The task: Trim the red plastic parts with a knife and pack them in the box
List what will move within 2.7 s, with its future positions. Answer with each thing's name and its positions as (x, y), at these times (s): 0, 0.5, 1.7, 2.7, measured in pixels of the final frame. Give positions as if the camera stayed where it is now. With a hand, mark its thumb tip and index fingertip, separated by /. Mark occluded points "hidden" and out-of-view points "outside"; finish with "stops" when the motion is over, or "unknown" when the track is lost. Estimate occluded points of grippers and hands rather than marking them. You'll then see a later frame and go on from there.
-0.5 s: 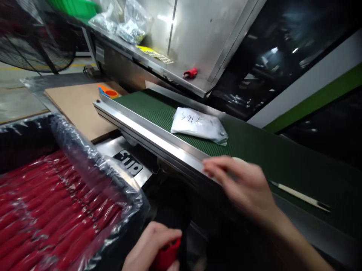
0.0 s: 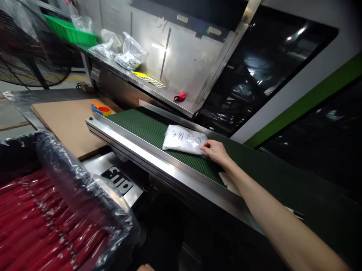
red plastic part: hidden hidden (235, 267) (200, 270)
small clear plastic sleeve: hidden (215, 181) (184, 266) (179, 255)
right hand: (200, 146)/(202, 146) (204, 191)/(203, 198) outside outside

